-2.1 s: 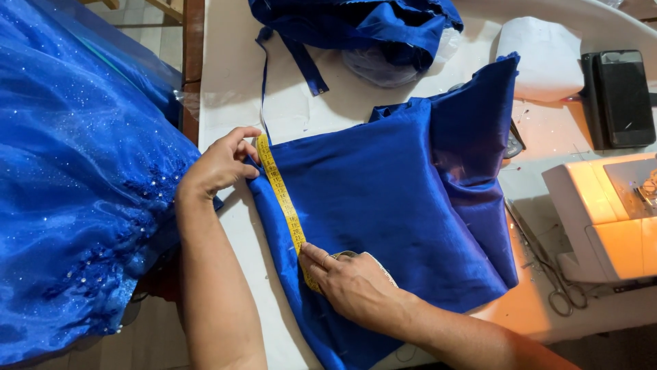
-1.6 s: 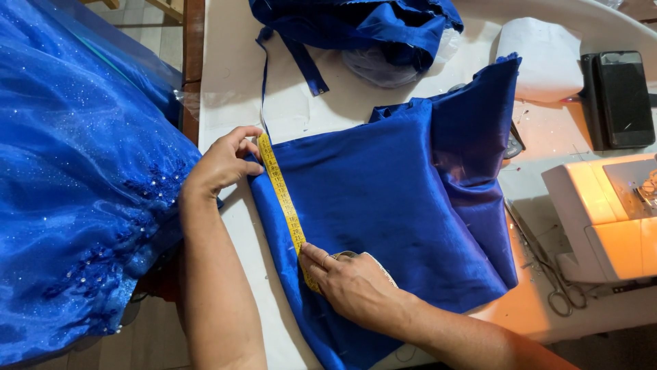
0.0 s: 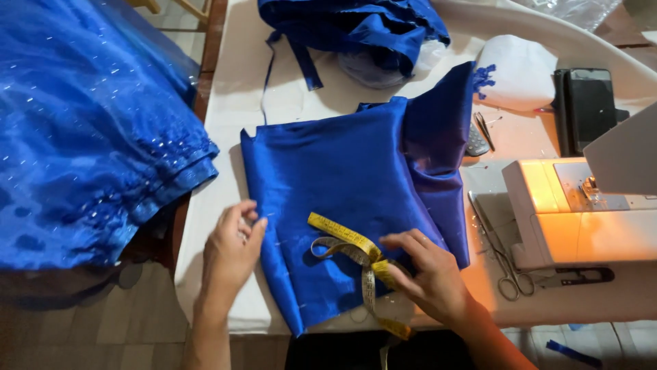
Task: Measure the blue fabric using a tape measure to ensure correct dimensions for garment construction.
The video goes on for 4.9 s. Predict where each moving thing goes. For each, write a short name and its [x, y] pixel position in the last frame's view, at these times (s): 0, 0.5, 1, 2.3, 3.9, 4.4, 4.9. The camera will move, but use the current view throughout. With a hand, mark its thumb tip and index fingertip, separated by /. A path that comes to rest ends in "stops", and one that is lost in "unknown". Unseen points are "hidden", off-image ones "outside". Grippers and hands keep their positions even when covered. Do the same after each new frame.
blue satin fabric panel: [349, 195] [338, 195] [343, 201] [343, 199] outside [421, 9] outside
yellow tape measure: [372, 267] [359, 287] [471, 270] [435, 320] hidden hidden hidden
left hand: [264, 222]/[255, 206] [259, 241]/[246, 243] [254, 236]/[253, 248] [274, 306]/[270, 294] [411, 205]/[396, 170] [325, 150]/[320, 124] outside
right hand: [380, 267]/[382, 244] [362, 293]/[358, 278] [484, 276]/[480, 266] [433, 286]/[456, 307] unknown

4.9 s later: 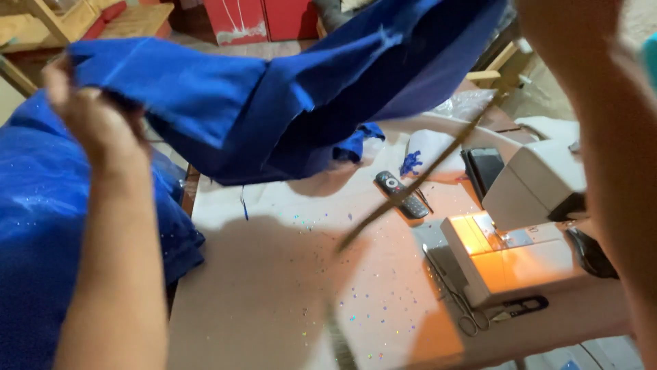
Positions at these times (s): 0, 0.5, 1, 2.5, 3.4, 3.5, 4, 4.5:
blue satin fabric panel: [287, 103] [297, 253] [299, 257] [314, 275] [309, 269] [306, 266] [303, 275] [301, 286]
yellow tape measure: hidden hidden outside outside [408, 369] [407, 368] outside outside
left hand: [105, 76]/[91, 55] [152, 357]/[150, 325] [148, 362]/[147, 365] [343, 186]/[331, 184] [394, 283]/[400, 246] [381, 317]/[385, 277] outside/[287, 354] outside/[287, 326]

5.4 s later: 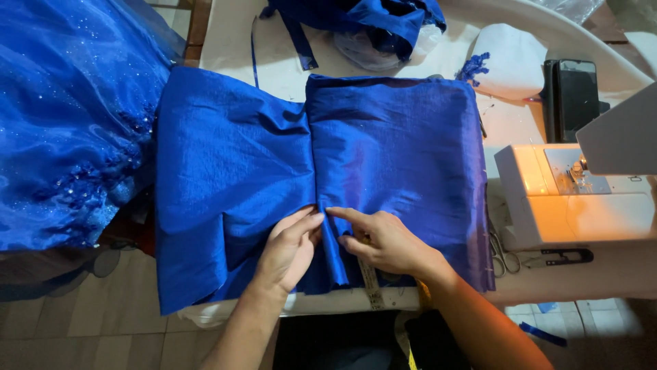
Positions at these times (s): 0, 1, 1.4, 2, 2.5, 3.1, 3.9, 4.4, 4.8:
blue satin fabric panel: [320, 190] [314, 181] [311, 181] [306, 181] [309, 186] stops
yellow tape measure: [395, 293] [395, 291] [395, 292] [394, 332] [400, 336] [400, 347] stops
left hand: [324, 216]/[329, 196] [309, 212]/[343, 212] [303, 205]/[350, 205] [324, 307]/[314, 301] [315, 276]/[319, 281] [316, 278]/[321, 281] [310, 281]/[320, 279] [313, 290]/[319, 275] [313, 292]/[321, 271]
right hand: [346, 240]/[328, 211] [334, 244]/[327, 212] [330, 241]/[329, 207] [369, 298]/[354, 276] [388, 296]/[387, 279] [373, 272]/[384, 286] [392, 279]/[385, 278] [374, 291]/[360, 272] [373, 288]/[365, 272]

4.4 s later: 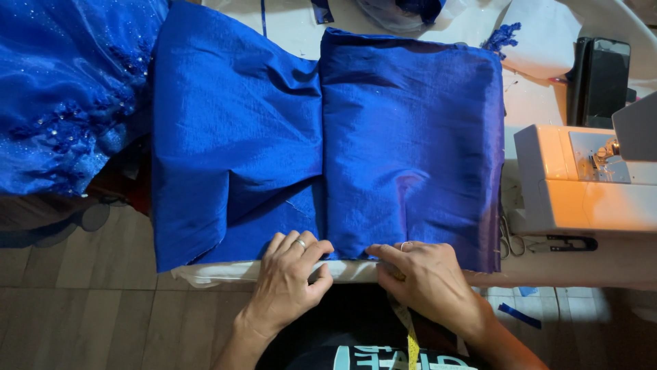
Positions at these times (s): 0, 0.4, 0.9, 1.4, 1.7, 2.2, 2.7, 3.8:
yellow tape measure: [408, 324] [408, 324] [409, 324] [410, 328] [410, 330] [410, 331] [419, 325] [404, 345]
left hand: [322, 264]/[329, 249] [321, 266]/[331, 246] [342, 248]/[327, 255] [354, 244]/[345, 244] [353, 247]/[344, 241] [352, 252]/[386, 225] [370, 256]/[385, 214] [265, 263]/[270, 243]
right hand: [383, 269]/[370, 249] [382, 266]/[374, 250] [383, 260]/[388, 254] [382, 244]/[398, 201] [438, 238]/[464, 207] [399, 240]/[409, 208] [435, 241]/[456, 210] [362, 275]/[360, 238]

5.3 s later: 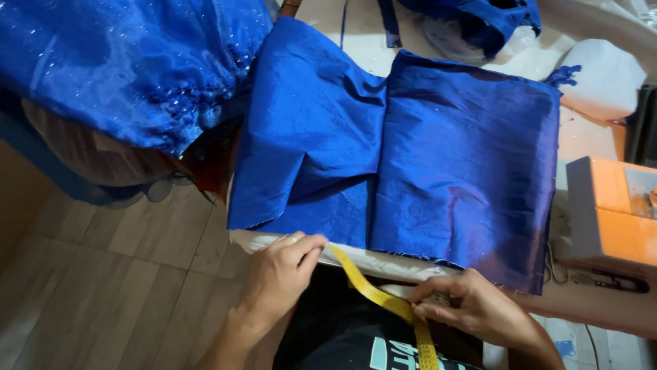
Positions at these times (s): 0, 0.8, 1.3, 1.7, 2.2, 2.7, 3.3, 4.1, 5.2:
yellow tape measure: [390, 302] [412, 288] [386, 263] [387, 266] [390, 267] [401, 297] [413, 306] [415, 309] [408, 317]
left hand: [318, 251]/[329, 245] [275, 204]/[292, 188] [271, 198]/[289, 175] [327, 203]/[332, 201] [329, 197]/[329, 198] [357, 222]/[356, 220] [358, 216]/[359, 212] [351, 229]/[358, 219] [357, 253]/[365, 245]
right hand: [417, 309]/[407, 301] [431, 245]/[429, 238] [371, 192]/[383, 178] [376, 199]/[389, 197] [381, 199]/[387, 198] [358, 231]/[375, 214] [360, 230]/[372, 240] [352, 237]/[363, 241] [368, 266]/[374, 267]

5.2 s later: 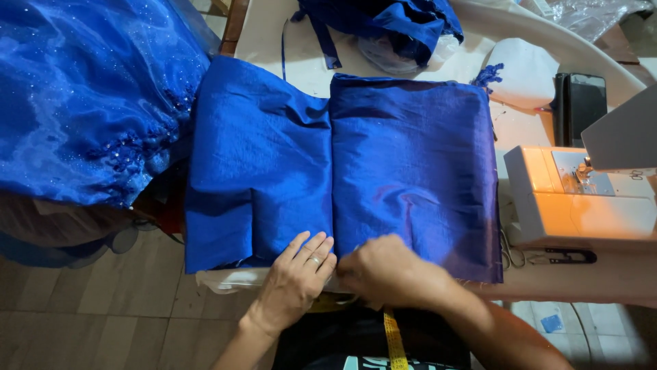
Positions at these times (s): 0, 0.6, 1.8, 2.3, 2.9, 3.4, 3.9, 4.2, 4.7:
blue satin fabric panel: [339, 180] [339, 174] [336, 178] [336, 174] [337, 173] [340, 170] [333, 162] stops
yellow tape measure: [388, 319] [356, 263] [387, 330] [391, 337] [394, 342] [393, 350] [378, 345] [382, 344] [394, 322]
left hand: [327, 264]/[334, 255] [320, 260]/[328, 258] [326, 263]/[331, 261] [331, 281]/[334, 253] [331, 290]/[329, 256] [277, 237]/[261, 202] [309, 276]/[310, 232] [334, 292]/[330, 242] [340, 273]/[338, 243]
right hand: [343, 275]/[349, 275] [327, 192]/[325, 183] [338, 256]/[345, 268] [346, 275]/[338, 257] [352, 275]/[335, 249] [354, 277]/[336, 247] [341, 276]/[328, 243] [335, 282]/[331, 242] [364, 280]/[360, 283]

